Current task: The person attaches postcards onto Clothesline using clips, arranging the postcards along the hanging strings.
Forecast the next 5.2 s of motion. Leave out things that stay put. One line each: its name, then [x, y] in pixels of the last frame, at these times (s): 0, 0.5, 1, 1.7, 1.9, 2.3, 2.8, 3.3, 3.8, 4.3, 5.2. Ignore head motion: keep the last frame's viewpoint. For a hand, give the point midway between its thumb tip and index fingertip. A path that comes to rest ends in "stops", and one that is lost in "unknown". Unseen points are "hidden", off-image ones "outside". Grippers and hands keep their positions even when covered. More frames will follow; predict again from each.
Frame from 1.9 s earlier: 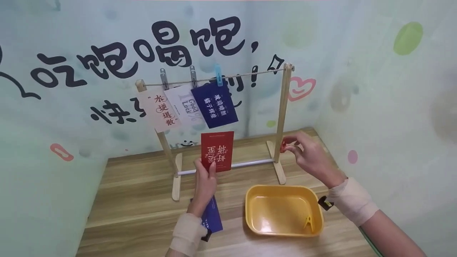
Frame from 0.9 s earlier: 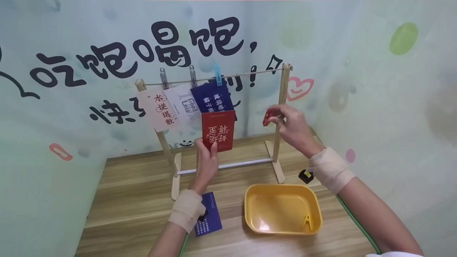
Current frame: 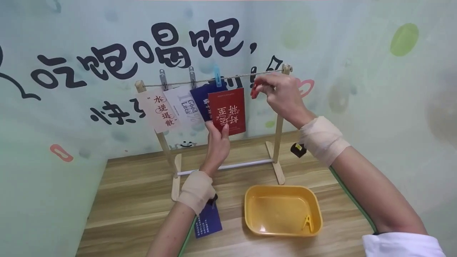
red postcard: [227, 112] [232, 106] [234, 102] [234, 104] [233, 105] [234, 105] [234, 101] stops
red clip: [255, 91] [250, 76] [248, 71] [245, 67] [243, 72] [244, 74] [243, 71] stops
left hand: [222, 116] [227, 110] [228, 106] [227, 108] [228, 108] [227, 109] [224, 113] [214, 120] [222, 137] [226, 161] [216, 192]
right hand: [253, 80] [246, 63] [244, 55] [240, 54] [239, 59] [240, 65] [243, 56] [247, 80] [259, 111] [272, 142] [276, 193]

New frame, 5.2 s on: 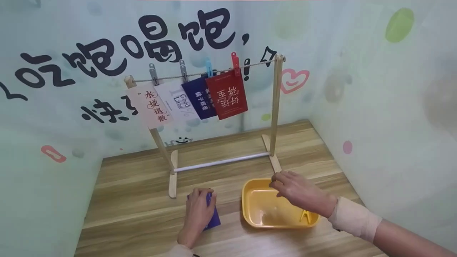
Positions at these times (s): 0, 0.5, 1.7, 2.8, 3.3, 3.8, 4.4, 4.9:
blue postcard with small white text: [211, 213] [211, 213] [205, 210] [213, 213] [222, 204] [226, 194] [235, 171] [238, 154]
yellow clip: [305, 216] hidden hidden hidden hidden [289, 202] [282, 176] [282, 156]
left hand: [213, 188] [206, 203] [197, 207] [200, 207] [209, 199] [213, 189] [222, 167] [226, 150]
right hand: [273, 186] [288, 203] [299, 207] [295, 206] [294, 205] [289, 196] [281, 171] [279, 152]

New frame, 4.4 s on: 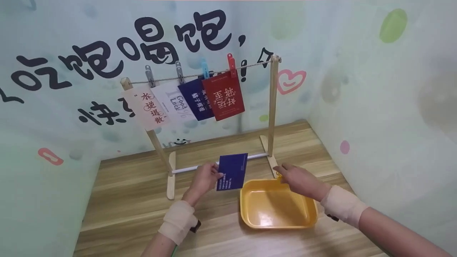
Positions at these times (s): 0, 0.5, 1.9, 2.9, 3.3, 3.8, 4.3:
blue postcard with small white text: [232, 172] [235, 154] [246, 104] [244, 93] stops
yellow clip: [279, 176] [279, 157] [269, 81] [257, 59] stops
left hand: [220, 168] [223, 151] [233, 103] [232, 91] [232, 91] [230, 92] [226, 94]
right hand: [278, 172] [276, 153] [269, 73] [257, 48] [255, 52] stops

